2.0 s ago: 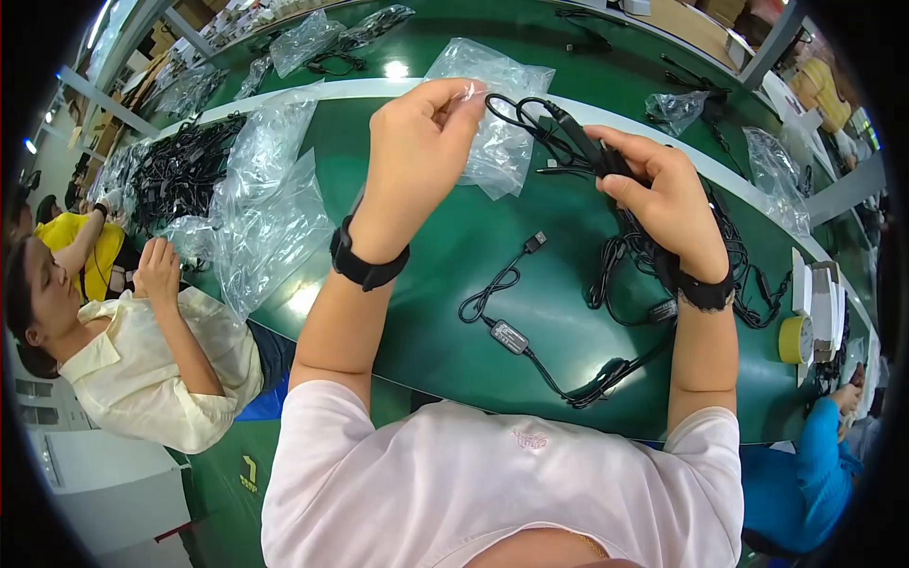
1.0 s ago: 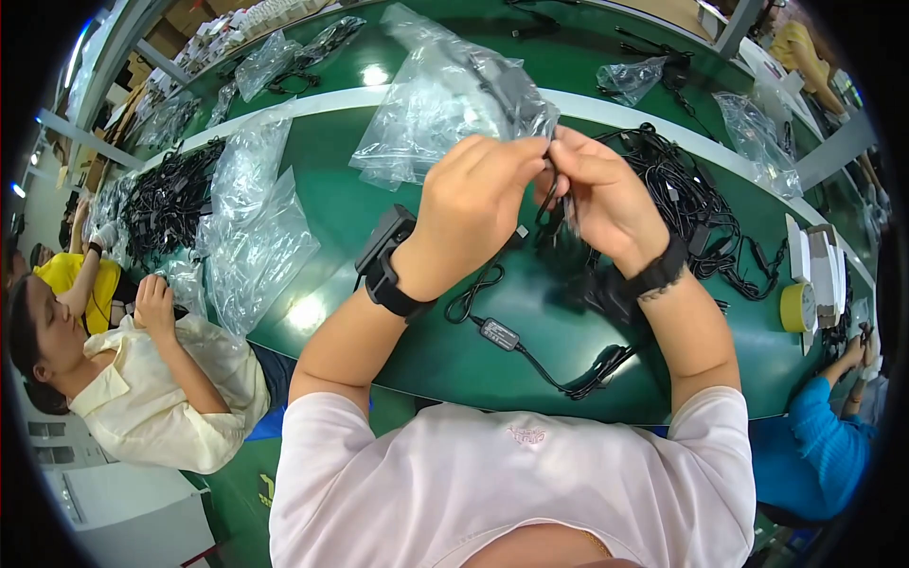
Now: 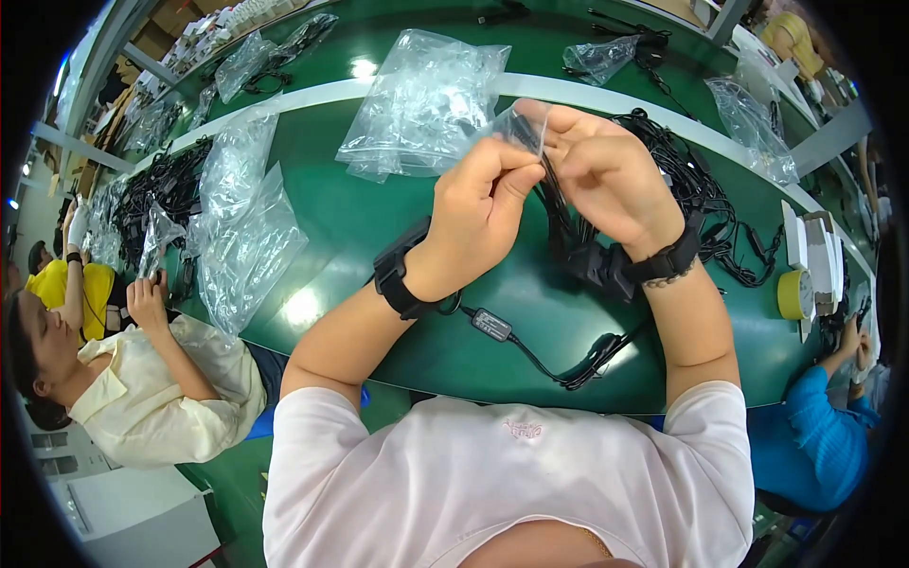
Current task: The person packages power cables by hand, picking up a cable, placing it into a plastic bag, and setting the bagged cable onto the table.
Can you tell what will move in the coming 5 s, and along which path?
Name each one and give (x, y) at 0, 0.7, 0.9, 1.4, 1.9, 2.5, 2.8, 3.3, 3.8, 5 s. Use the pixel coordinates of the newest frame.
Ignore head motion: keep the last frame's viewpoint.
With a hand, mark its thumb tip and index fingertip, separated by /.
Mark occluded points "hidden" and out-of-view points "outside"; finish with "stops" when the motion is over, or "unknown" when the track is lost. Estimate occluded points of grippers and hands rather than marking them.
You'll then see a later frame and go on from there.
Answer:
black power cable: (547, 177) (582, 225) (564, 181) (530, 169) (544, 160) (575, 180) (545, 154) (554, 171) (515, 165) (475, 150)
small clear plastic bag: (511, 131) (547, 139) (522, 138) (492, 132) (504, 182) (540, 178) (506, 198) (493, 201) (484, 226) (467, 215)
left hand: (535, 173)/(529, 171) (551, 174)/(546, 172) (493, 121)/(501, 125) (457, 99)/(470, 103) (505, 122)/(507, 125) (552, 181)/(554, 173) (499, 119)/(505, 124) (476, 107)/(486, 109) (489, 124)/(496, 131) (452, 92)/(484, 107)
right hand: (552, 146)/(516, 109) (567, 159)/(567, 159) (572, 119)/(564, 110) (527, 173)/(511, 175) (554, 152)/(556, 135) (556, 164)/(544, 149) (625, 120)/(600, 56) (586, 145)/(554, 112) (521, 147)/(526, 136) (500, 98)/(474, 84)

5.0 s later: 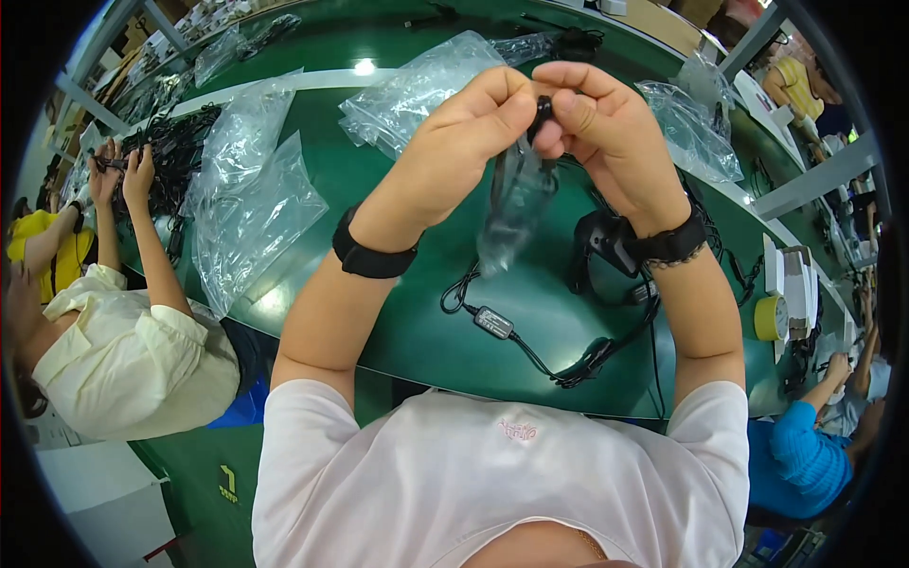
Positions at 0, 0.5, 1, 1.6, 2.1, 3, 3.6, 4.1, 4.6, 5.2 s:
black power cable: (531, 142) (486, 134) (496, 142) (503, 185) (537, 162) (519, 175) (585, 39) (596, 46) (606, 53) (606, 53)
small clear plastic bag: (514, 199) (486, 193) (496, 207) (494, 226) (532, 172) (520, 175) (576, 34) (591, 36) (606, 39) (606, 39)
black power cable: (575, 43) (575, 43) (575, 43) (575, 43) (575, 43) (575, 43) (575, 43) (438, 22) outside outside
left hand: (526, 88)/(544, 107) (445, 44)/(472, 56) (458, 51)/(483, 75) (532, 95)/(537, 122) (479, 59)/(499, 76) (548, 148)/(537, 127) (171, 105)/(167, 55) unknown
right hand: (562, 102)/(537, 86) (519, 153)/(521, 132) (564, 174)/(560, 170) (550, 232)/(552, 199) (579, 204)/(592, 194) (590, 193)/(577, 153) outside (486, 28)/(477, 14) outside unknown

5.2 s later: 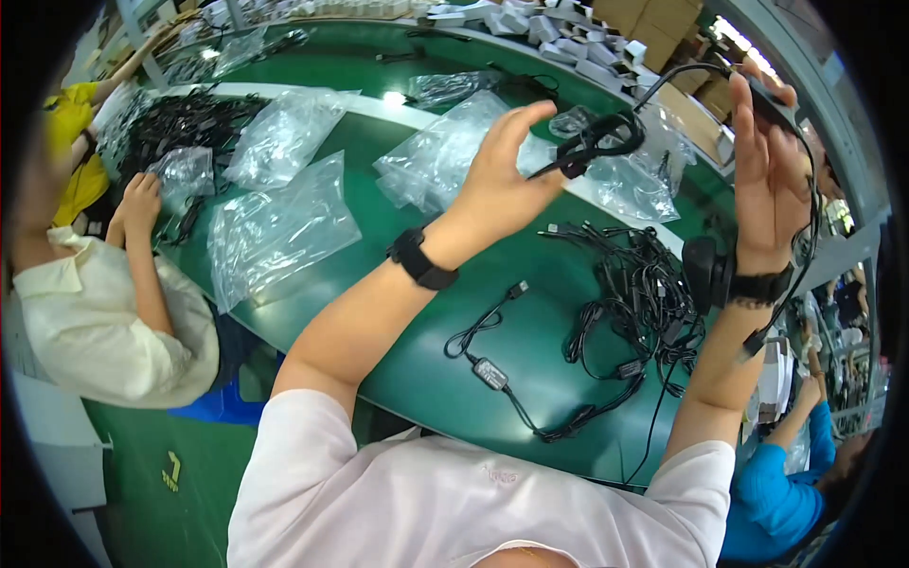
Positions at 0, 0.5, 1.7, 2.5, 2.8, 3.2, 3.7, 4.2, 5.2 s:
black power cable: (639, 114) (536, 167) (510, 181) (521, 172) (602, 196) (667, 205) (690, 215) (698, 189) (661, 198)
small clear plastic bag: hidden hidden hidden hidden hidden hidden hidden (452, 223) (558, 148)
stack of clear plastic bags: (447, 153) (447, 153) (447, 153) (447, 153) (447, 153) (447, 153) (438, 212) (431, 207) (437, 223)
left hand: (573, 176)/(545, 113) (540, 140)/(564, 143) (501, 117)/(536, 146) (549, 153)/(539, 167) (547, 184)/(530, 154) (426, 216)/(439, 187) (409, 254)/(410, 252) (459, 279)/(472, 268) (544, 162)/(544, 164)
right hand: (794, 142)/(785, 99) (576, 215)/(556, 178) (563, 252)/(553, 249) (526, 225)/(504, 205) (600, 179)/(572, 172) (677, 203)/(651, 184) (680, 213)/(657, 190) (689, 204)/(667, 185) (665, 227)/(618, 201)

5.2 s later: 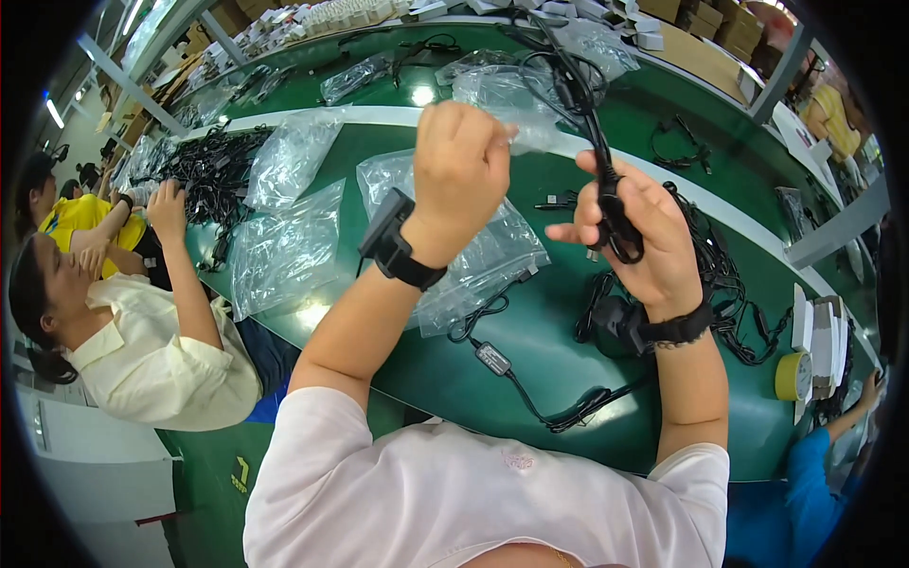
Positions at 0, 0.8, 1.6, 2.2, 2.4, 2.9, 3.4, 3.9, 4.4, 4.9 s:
black power cable: (594, 142) (571, 176) (548, 185) (541, 155) (566, 154) (576, 180) (555, 183) (526, 228) (528, 205) (487, 242)
small clear plastic bag: (508, 114) (505, 223) (501, 220) (507, 218) (490, 194) (498, 207) (507, 216) (386, 188) (389, 193) (381, 198)
left hand: (499, 131)/(495, 135) (508, 243)/(509, 230) (513, 231)/(514, 228) (531, 257)/(531, 249) (517, 246)/(515, 239) (476, 220)/(473, 214) (497, 229)/(488, 214) (455, 199)/(439, 190) (449, 193)/(445, 189) (465, 195)/(456, 194)
right hand: (634, 177)/(579, 157) (591, 179)/(558, 165) (572, 190)/(541, 179) (585, 184)/(548, 172) (610, 169)/(578, 154) (603, 181)/(571, 165) (574, 187)/(549, 174) (594, 254)/(579, 228) (591, 230)/(579, 198) (534, 260)/(502, 231)

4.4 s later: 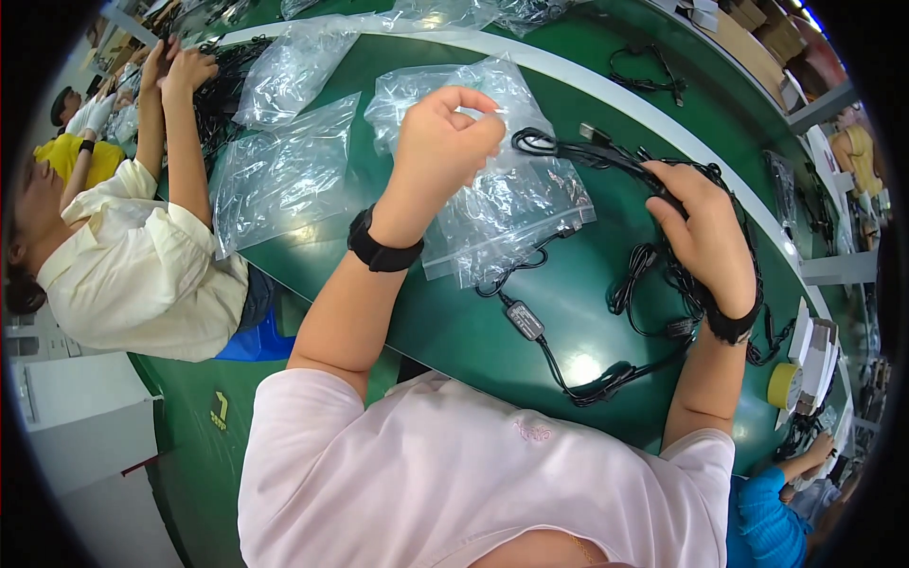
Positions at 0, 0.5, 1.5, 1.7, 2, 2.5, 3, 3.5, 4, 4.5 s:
black power cable: (604, 159) (544, 189) (559, 160) (557, 146) (567, 132) (599, 172) (682, 16) (610, 27) stops
small clear plastic bag: (426, 114) (414, 117) (540, 116) (548, 132) (554, 118) (579, 149) (658, 23) (623, 25) stops
black power cable: (646, 71) (646, 71) (646, 71) (646, 71) (646, 71) (646, 71) (646, 71) (548, 40) outside (567, 70)
left hand: (505, 124)/(497, 119) (522, 130)/(509, 127) (558, 171)/(566, 159) (596, 205)/(607, 191) (576, 161)/(577, 151) (574, 182)/(576, 165) (548, 179)/(546, 162) (522, 161)/(524, 144) (485, 103)/(406, 38) (588, 142)/(598, 125)
right hand: (657, 201)/(652, 164) (596, 221)/(571, 182) (596, 199)/(574, 139) (606, 169)/(603, 127) (605, 190)/(596, 135) (615, 205)/(603, 159) (720, 32)/(709, 5) (569, 53)/(567, 36) outside (599, 38)/(564, 19)

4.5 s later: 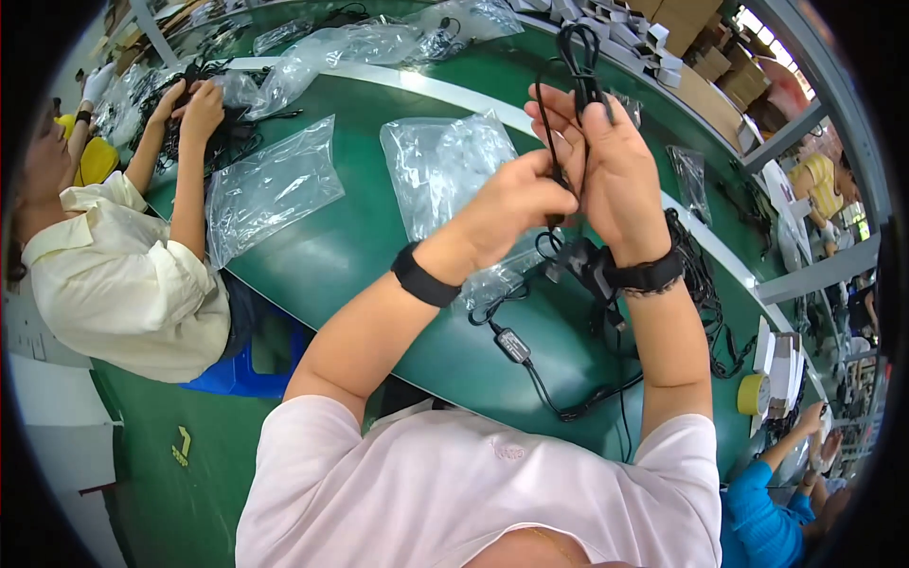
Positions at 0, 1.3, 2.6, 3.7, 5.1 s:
black power cable: (571, 128) (474, 152) (590, 202) (592, 256) (542, 177)
small clear plastic bag: hidden hidden (533, 256) (539, 208) (530, 149)
left hand: (575, 184)/(581, 172) (504, 155)/(532, 162) (522, 243)/(516, 237) (549, 181)/(545, 178) (565, 203)/(561, 204)
right hand: (588, 103)/(562, 87) (531, 200)/(530, 173) (614, 195)/(576, 182) (630, 272)/(604, 272) (565, 203)/(554, 173)

